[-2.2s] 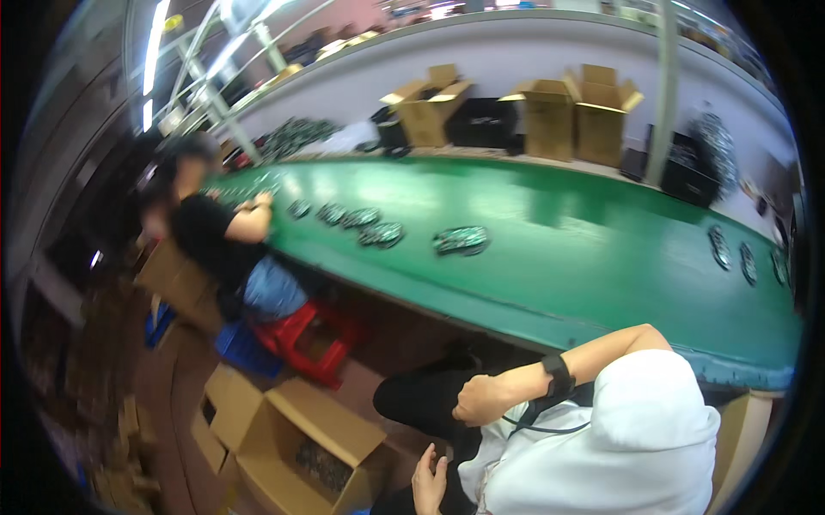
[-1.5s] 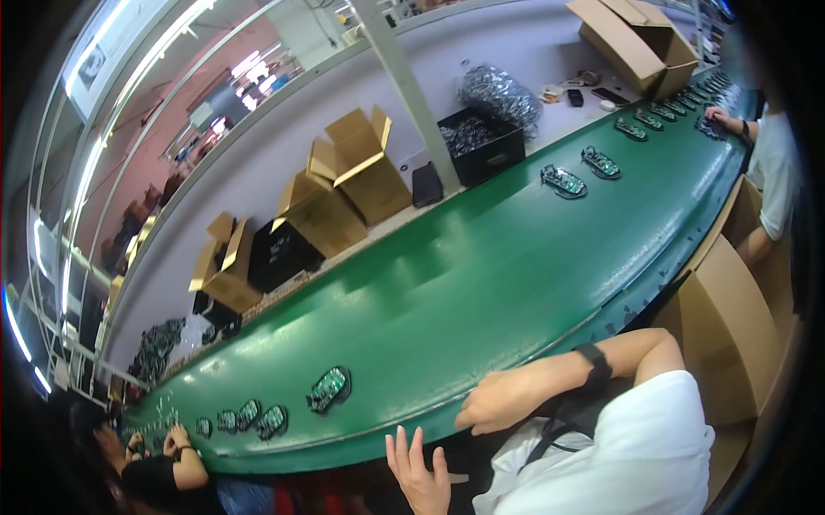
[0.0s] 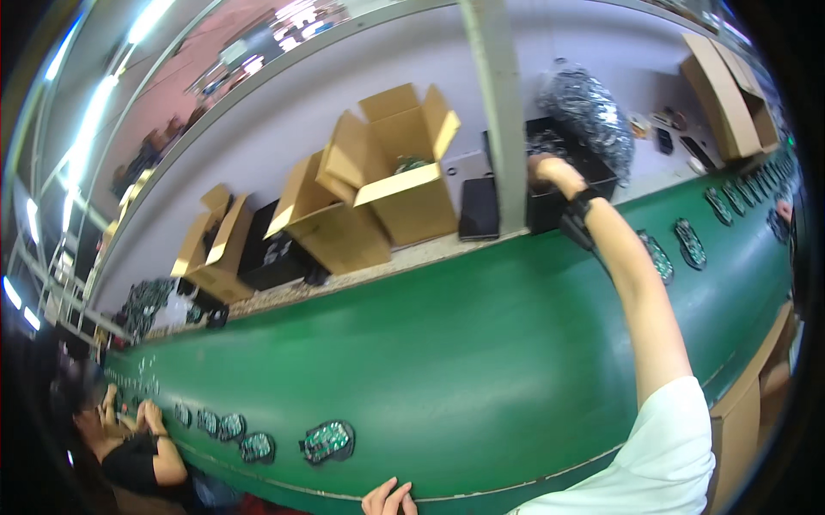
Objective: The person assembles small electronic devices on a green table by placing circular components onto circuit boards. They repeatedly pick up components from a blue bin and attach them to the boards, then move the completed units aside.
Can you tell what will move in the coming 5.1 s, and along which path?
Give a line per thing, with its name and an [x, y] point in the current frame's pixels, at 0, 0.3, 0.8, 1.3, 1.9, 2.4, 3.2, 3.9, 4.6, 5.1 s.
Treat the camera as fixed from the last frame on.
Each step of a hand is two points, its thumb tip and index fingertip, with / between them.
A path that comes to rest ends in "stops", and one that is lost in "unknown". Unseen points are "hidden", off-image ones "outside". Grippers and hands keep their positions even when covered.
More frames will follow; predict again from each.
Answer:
black mouse base with green circuit board: [327, 442] [327, 442] [339, 440] [417, 467] [406, 455] [425, 460] [432, 461] [434, 466] [438, 465] [431, 461]
handful of scroll wheels: hidden hidden [584, 149] [460, 372] [441, 405] [516, 407] stops
black and silver scroll wheel: hidden hidden hidden hidden hidden [509, 423] [399, 447] hidden hidden hidden
left hand: [407, 495]/[408, 485] [409, 496]/[398, 481] [376, 455]/[340, 429] [434, 493]/[423, 473] [407, 484]/[422, 461] [420, 487]/[442, 467] [431, 496]/[433, 462] [436, 497]/[439, 464] [440, 496]/[445, 466] [435, 492]/[445, 458]
right hand: [537, 183]/[539, 179] [538, 168]/[542, 160] [565, 124]/[568, 130] [452, 396]/[456, 378] [454, 438]/[426, 405] [522, 421]/[507, 396] [448, 448]/[424, 438] [440, 451]/[411, 439] [446, 456]/[423, 434] [455, 451]/[426, 429]

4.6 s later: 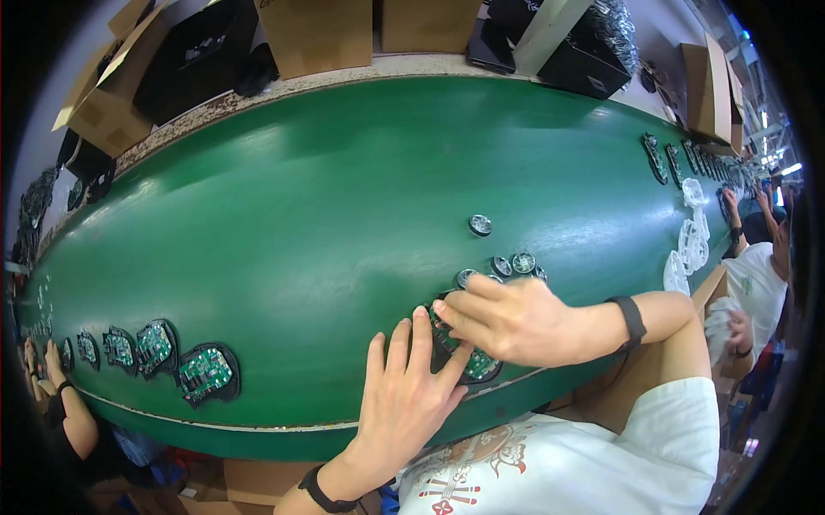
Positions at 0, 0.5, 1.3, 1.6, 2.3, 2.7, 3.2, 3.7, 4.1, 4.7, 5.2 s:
black mouse base with green circuit board: [464, 345] [470, 340] [455, 343] [457, 341] [470, 343] [412, 233] [588, 149] [598, 150] stops
black mouse base with green circuit board: [208, 373] [208, 373] [208, 373] [208, 373] [208, 373] [233, 365] [338, 343] [456, 339] [475, 339] stops
black and silver scroll wheel: hidden hidden [432, 352] [434, 347] hidden hidden [586, 126] [594, 126] stops
black and silver scroll wheel: [480, 225] [480, 225] [480, 225] [480, 225] [480, 225] [480, 225] [480, 225] [544, 216] [463, 312] hidden hidden
left hand: [455, 387]/[467, 345] [448, 382]/[471, 334] [414, 393]/[466, 350] [417, 392]/[468, 350] [412, 402]/[440, 353] [303, 388]/[261, 353] [400, 398]/[396, 360] [443, 395]/[476, 352] [457, 391]/[478, 340] [462, 376]/[478, 337] [465, 378]/[484, 333]
right hand: [470, 330]/[443, 301] [488, 321]/[458, 292] [491, 360]/[490, 351] [497, 357]/[492, 347] [512, 373]/[497, 346] [450, 277]/[451, 252] [578, 181]/[591, 168] [533, 238]/[527, 214] [471, 337]/[459, 301] [490, 324]/[463, 292] [500, 323]/[470, 289]

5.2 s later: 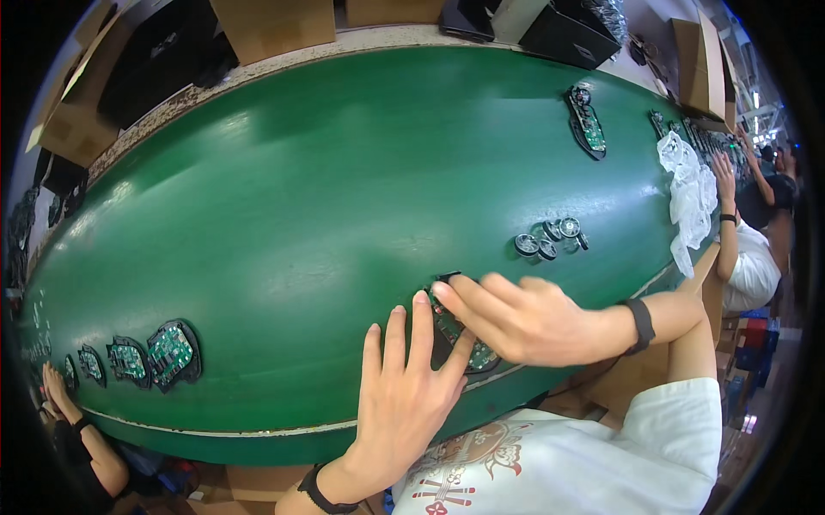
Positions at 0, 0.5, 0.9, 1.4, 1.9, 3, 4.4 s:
black mouse base with green circuit board: [464, 328] [468, 326] [436, 330] [436, 330] [441, 327] [483, 143] [558, 128]
black mouse base with green circuit board: [173, 354] [173, 354] [173, 354] [173, 354] [173, 354] [188, 341] [412, 341]
black and silver scroll wheel: hidden hidden [402, 345] [409, 348] [414, 347] [462, 119] [550, 103]
left hand: [450, 374]/[468, 327] [446, 376]/[464, 326] [402, 380]/[442, 339] [408, 376]/[448, 339] [411, 376]/[452, 338] [238, 360]/[195, 325] [407, 378]/[427, 339]
right hand: [485, 314]/[449, 281] [493, 310]/[455, 277] [485, 346]/[483, 332] [477, 347]/[476, 335] [491, 342]/[482, 328] [490, 192]/[512, 167] [441, 325]/[409, 300]

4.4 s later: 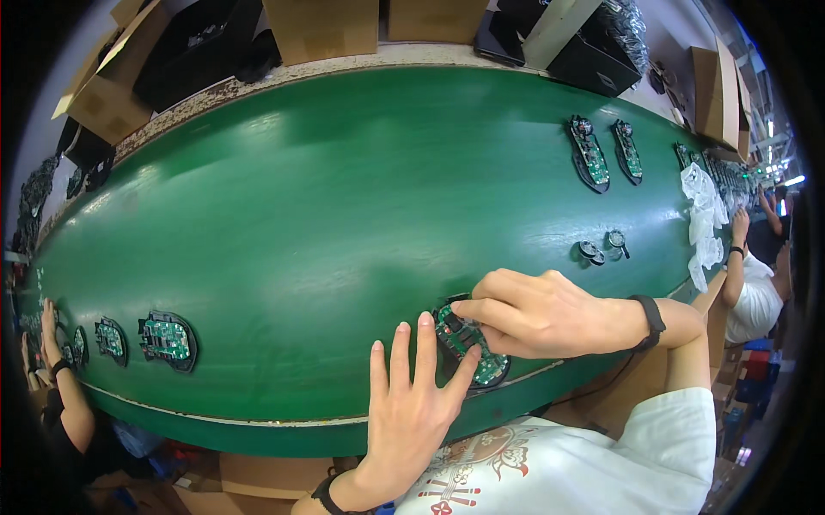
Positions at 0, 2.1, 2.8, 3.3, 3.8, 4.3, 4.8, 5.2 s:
black mouse base with green circuit board: [470, 344] [486, 333] [466, 347] [468, 344] [508, 261] [575, 160] stops
black mouse base with green circuit board: [168, 340] [168, 340] [168, 340] [168, 340] [168, 340] [218, 334] [423, 350] [442, 351]
handful of scroll wheels: [602, 248] [602, 248] [602, 248] [602, 248] [602, 248] [602, 248] [565, 257] [481, 278]
black and silver scroll wheel: [460, 317] hidden [449, 342] [451, 337] [493, 242] [569, 134] stops
left hand: [450, 382]/[473, 345] [440, 375]/[446, 316] [429, 389]/[466, 351] [423, 383]/[469, 351] [290, 360]/[267, 301] [243, 357]/[213, 313] [423, 384]/[437, 334] [428, 392]/[446, 345]
right hand: [490, 331]/[466, 306] [501, 338]/[469, 299] [494, 369]/[500, 353] [495, 366]/[497, 355] [521, 300]/[528, 282] [630, 214]/[638, 192] [554, 273]/[553, 241] [480, 297]/[463, 272]

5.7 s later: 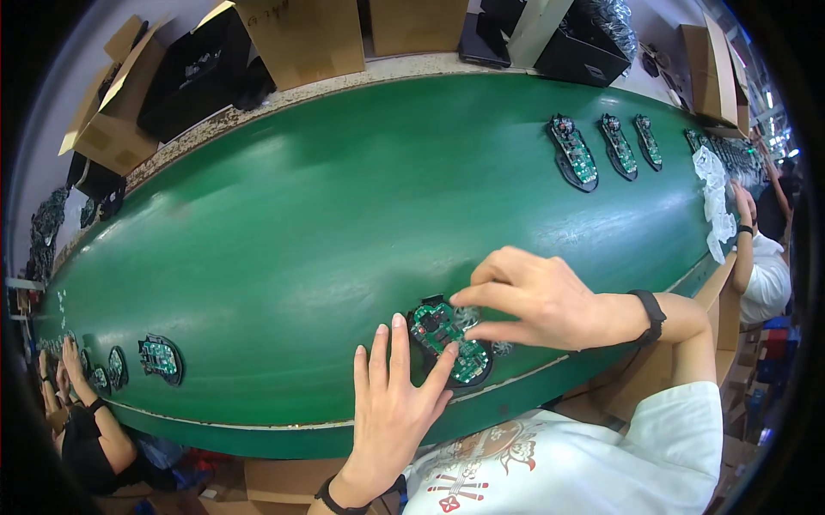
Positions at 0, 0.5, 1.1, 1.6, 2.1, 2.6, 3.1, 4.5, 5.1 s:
black mouse base with green circuit board: [451, 342] [454, 343] [462, 337] [463, 333] [466, 327] [440, 329] [447, 329] [531, 145] [558, 142]
black mouse base with green circuit board: [161, 358] [161, 358] [161, 358] [161, 358] [161, 358] [161, 358] [161, 358] [161, 358] [278, 354]
handful of scroll wheels: [469, 315] [469, 315] [469, 315] [469, 315] [469, 315] [469, 315] [469, 315] [469, 315] [596, 251]
black and silver scroll wheel: hidden hidden hidden hidden [446, 316] [419, 330] [424, 331] [513, 123] [544, 120]
black and silver scroll wheel: hidden [516, 262] [516, 262] [516, 262] [516, 262] [516, 262] [516, 262] [516, 262] [582, 250]
left hand: [440, 392]/[453, 344] [444, 390]/[456, 345] [450, 383]/[464, 337] [450, 382]/[462, 340] [446, 377]/[464, 334] [427, 379]/[447, 343] [425, 378]/[454, 342] [239, 395]/[198, 359] [301, 390]/[270, 342]
right hand: [477, 330]/[461, 295] [459, 336]/[429, 309] [476, 330]/[446, 302] [478, 329]/[457, 304] [496, 330]/[470, 311] [482, 349]/[479, 338] [488, 348]/[482, 338] [552, 189]/[537, 154] [600, 272]/[591, 247]

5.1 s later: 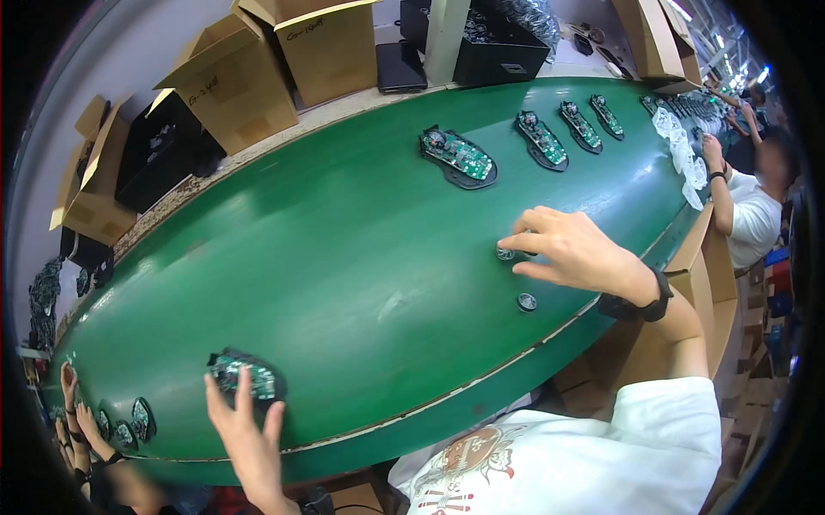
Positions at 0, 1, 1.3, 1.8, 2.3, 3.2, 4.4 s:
black mouse base with green circuit board: [247, 380] [418, 352] [417, 355] [422, 345] [422, 343] [387, 334] [397, 327]
handful of scroll wheels: [513, 250] [536, 241] stops
black and silver scroll wheel: [507, 251] [402, 331] hidden hidden hidden [374, 361] [383, 357]
left hand: [275, 411]/[242, 371] [418, 390]/[423, 351] [411, 386]/[424, 346] [422, 385]/[429, 346] [424, 382]/[431, 342] [399, 390]/[405, 348] [405, 382]/[412, 343]
right hand: [526, 268]/[510, 246] [426, 341]/[400, 323] [432, 338]/[394, 320] [441, 336]/[408, 313] [439, 334]/[406, 311] [434, 349]/[424, 337] [446, 339]/[435, 329]

